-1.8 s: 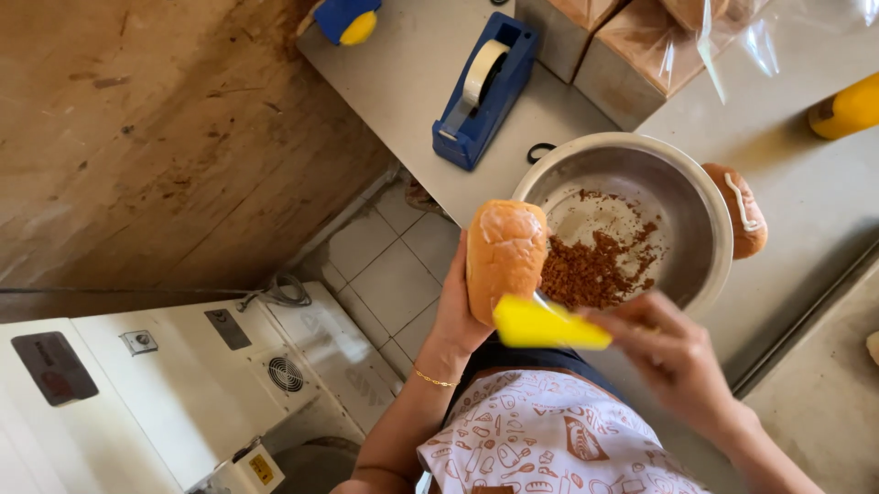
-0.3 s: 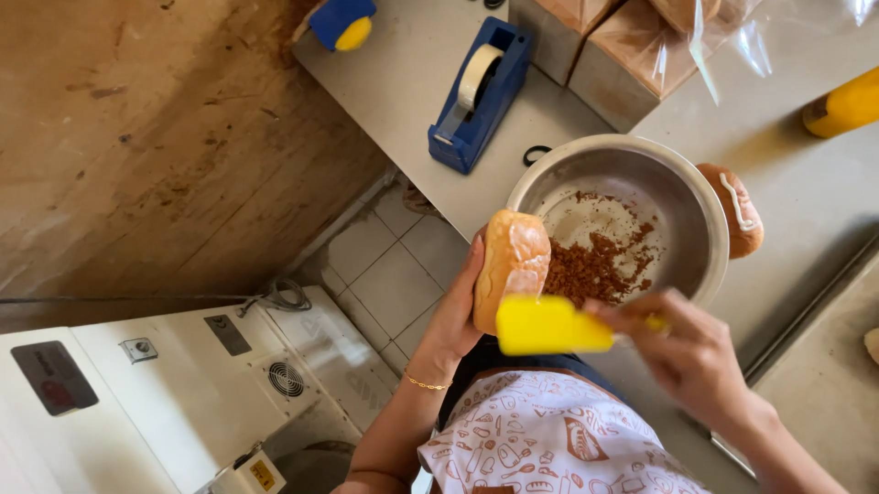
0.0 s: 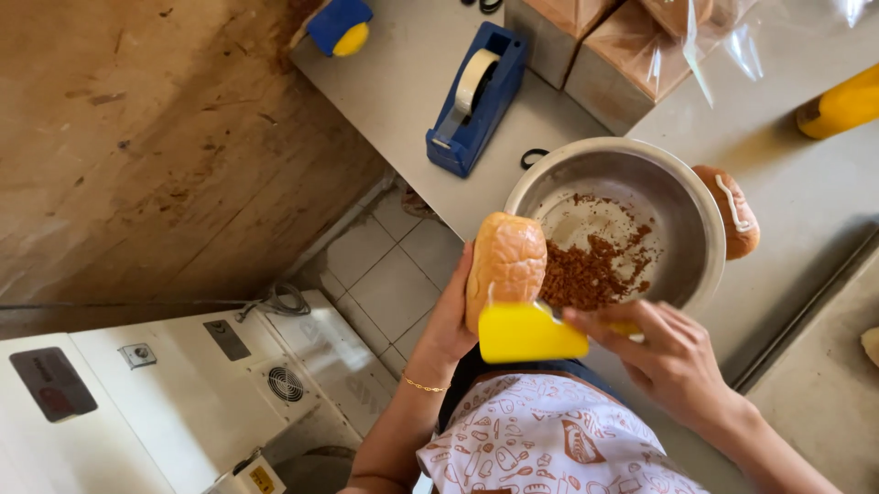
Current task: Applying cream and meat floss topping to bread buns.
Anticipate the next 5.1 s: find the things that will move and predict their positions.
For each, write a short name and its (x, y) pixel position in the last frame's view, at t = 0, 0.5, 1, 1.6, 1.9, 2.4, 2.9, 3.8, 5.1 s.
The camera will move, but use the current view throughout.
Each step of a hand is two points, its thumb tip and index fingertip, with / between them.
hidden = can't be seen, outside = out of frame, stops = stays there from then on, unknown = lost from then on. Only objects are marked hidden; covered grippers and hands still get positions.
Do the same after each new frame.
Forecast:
oblong bread bun: (505, 272) (501, 283) (510, 261) (507, 259) (508, 263) (499, 262) (514, 268) (520, 303) (524, 297)
yellow spatula: (563, 331) (602, 290) (562, 309) (568, 327) (567, 322) (581, 311) (574, 308) (629, 297) (579, 288)
left hand: (470, 250)/(508, 249) (467, 249)/(513, 233) (476, 227)/(519, 236) (474, 228)/(515, 232) (476, 232)/(517, 237) (462, 232)/(506, 233) (493, 238)/(530, 242) (502, 266)/(539, 276) (502, 241)/(539, 263)
right hand: (610, 329)/(579, 314) (635, 311)/(611, 292) (611, 328)/(576, 299) (612, 337)/(580, 312) (615, 327)/(580, 307) (615, 330)/(585, 307) (601, 309)/(595, 295) (640, 292)/(668, 287) (617, 302)/(597, 286)

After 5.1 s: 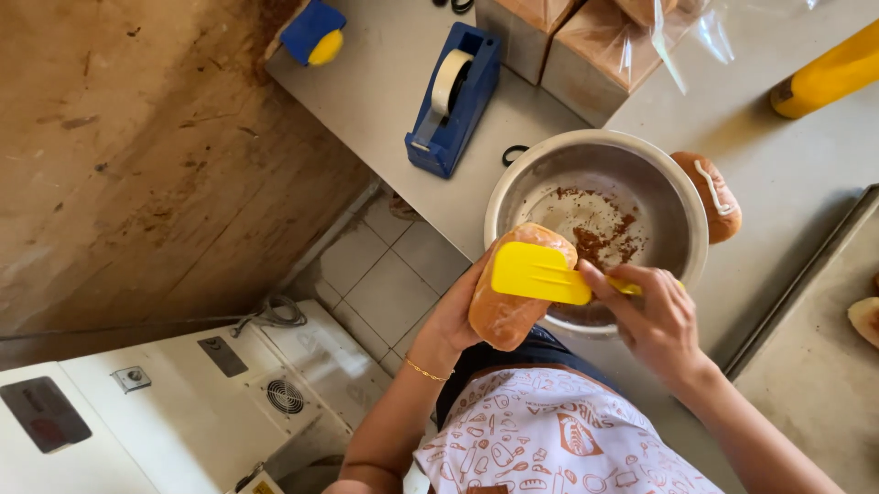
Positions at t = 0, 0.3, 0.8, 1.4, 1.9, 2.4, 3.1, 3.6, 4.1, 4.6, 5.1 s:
oblong bread bun: (516, 291) (504, 280) (429, 242) (380, 274) (438, 262) (486, 266) (565, 260) (568, 261) (572, 267) (573, 260) (576, 268)
yellow spatula: (571, 280) (625, 279) (562, 290) (476, 191) (483, 170) stops
left hand: (492, 236)/(530, 256) (485, 242)/(517, 241) (405, 234)/(434, 220) (349, 270)/(371, 252) (409, 248)/(436, 238) (450, 246)/(483, 244) (532, 231)/(558, 233) (532, 234)/(556, 232) (537, 242)/(560, 240) (536, 232)/(563, 231) (542, 237)/(568, 236)
right hand: (610, 293)/(589, 278) (673, 291)/(644, 276) (586, 325)/(562, 305) (463, 208)/(469, 192) (608, 226)/(608, 209) (568, 274)/(560, 257) (603, 248)/(585, 223) (600, 255)/(584, 245) (598, 232)/(593, 227) (594, 247)/(584, 241) (599, 231)/(593, 223)

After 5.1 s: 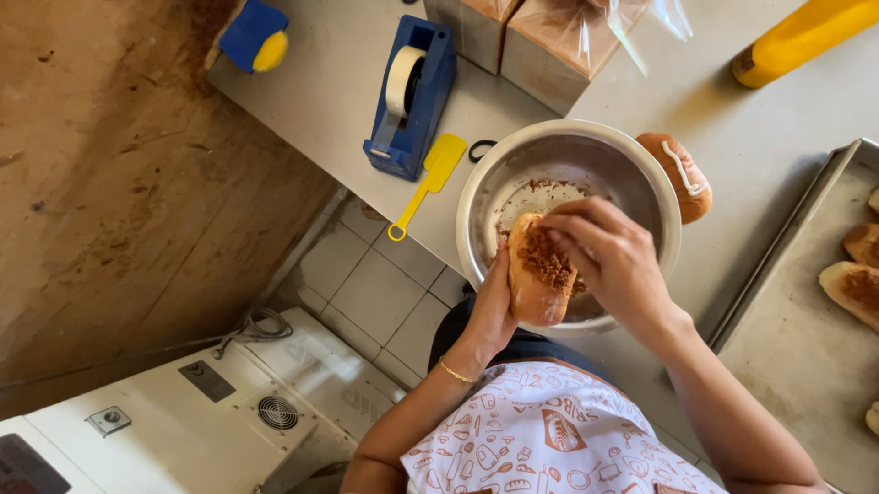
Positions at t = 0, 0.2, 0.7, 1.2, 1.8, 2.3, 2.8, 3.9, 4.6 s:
oblong bread bun: (540, 269) (540, 269) (545, 273) (542, 269) (542, 270) (543, 282) (510, 262) (536, 249) (532, 248)
left hand: (503, 241)/(531, 236) (501, 244)/(528, 237) (505, 244)/(531, 238) (506, 242)/(529, 236) (504, 241)/(531, 237) (505, 250)/(531, 248) (478, 232)/(503, 235) (492, 225)/(524, 225) (489, 225)/(520, 226)
right hand: (553, 236)/(546, 228) (563, 237)/(556, 229) (562, 239)/(555, 233) (553, 252)/(541, 250) (536, 266)/(551, 216) (529, 250)/(553, 193) (571, 248)/(575, 215) (552, 265)/(543, 257) (562, 259)/(549, 254)

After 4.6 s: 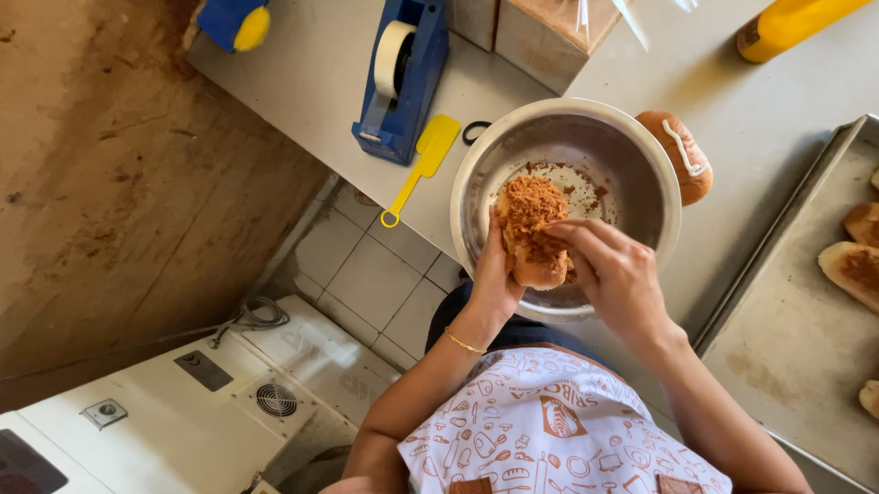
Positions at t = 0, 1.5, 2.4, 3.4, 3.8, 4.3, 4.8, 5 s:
right hand: (566, 246)/(552, 240) (542, 266)/(547, 257) (558, 227)/(585, 186) (544, 282)/(584, 196) (541, 266)/(587, 186) (549, 249)/(593, 181) (539, 268)/(585, 189) (534, 250)/(591, 172)

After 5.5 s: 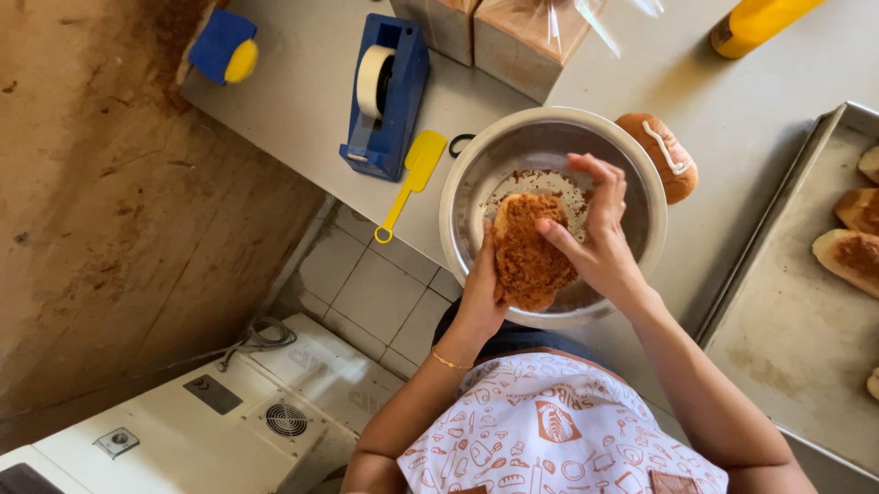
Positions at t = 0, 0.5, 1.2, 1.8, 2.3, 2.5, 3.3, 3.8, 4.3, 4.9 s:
oblong bread bun: (532, 251) (535, 257) (531, 253) (527, 240) (529, 232) (532, 224) (554, 214) (554, 211) (545, 209) (540, 208)
left hand: (487, 217)/(517, 214) (496, 220)/(508, 225) (495, 213)/(525, 220) (487, 201)/(529, 211) (486, 198)/(522, 203) (481, 198)/(522, 199) (511, 214)/(505, 176) (540, 262)/(512, 176) (482, 204)/(528, 178) (473, 206)/(523, 183)
right hand: (533, 224)/(572, 157) (519, 227)/(539, 149) (521, 232)/(523, 159) (514, 266)/(524, 178) (503, 270)/(517, 180) (560, 228)/(597, 158) (549, 277)/(630, 222) (551, 275)/(627, 217) (541, 273)/(605, 210) (521, 292)/(525, 237)

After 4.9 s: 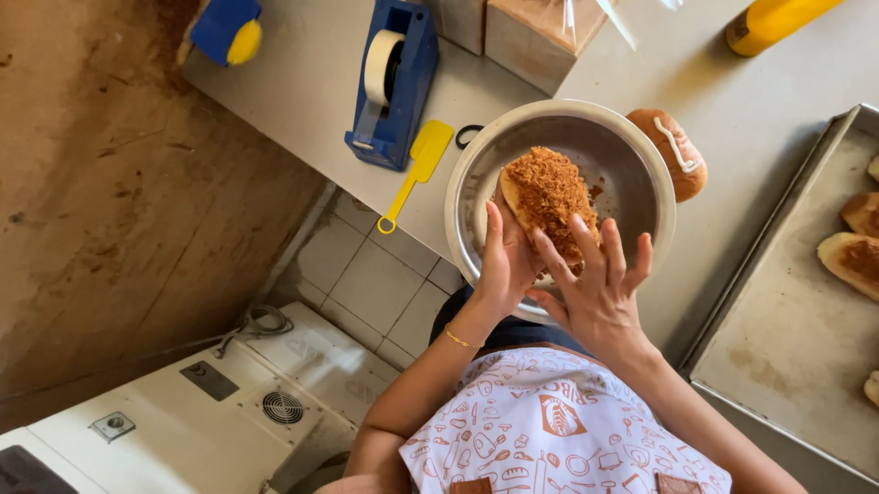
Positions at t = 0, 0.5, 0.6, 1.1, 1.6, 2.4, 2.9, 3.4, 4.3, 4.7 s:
oblong bread bun: (548, 206) (545, 207) (545, 208) (545, 215) (541, 219) (541, 237) (543, 247) (535, 244) (556, 209) (568, 196)
left hand: (480, 202)/(532, 179) (480, 203)/(526, 178) (482, 207)/(523, 181) (477, 210)/(532, 185) (475, 212)/(516, 184) (480, 222)/(508, 187) (467, 210)/(521, 195) (464, 192)/(520, 194) (499, 205)/(520, 179) (556, 251)/(516, 172)
right hand: (526, 290)/(533, 234) (528, 288)/(531, 233) (527, 284)/(530, 228) (530, 277)/(542, 216) (521, 284)/(525, 220) (532, 247)/(524, 189) (584, 184)/(532, 173) (576, 261)/(538, 199) (552, 277)/(653, 220) (567, 260)/(669, 199)

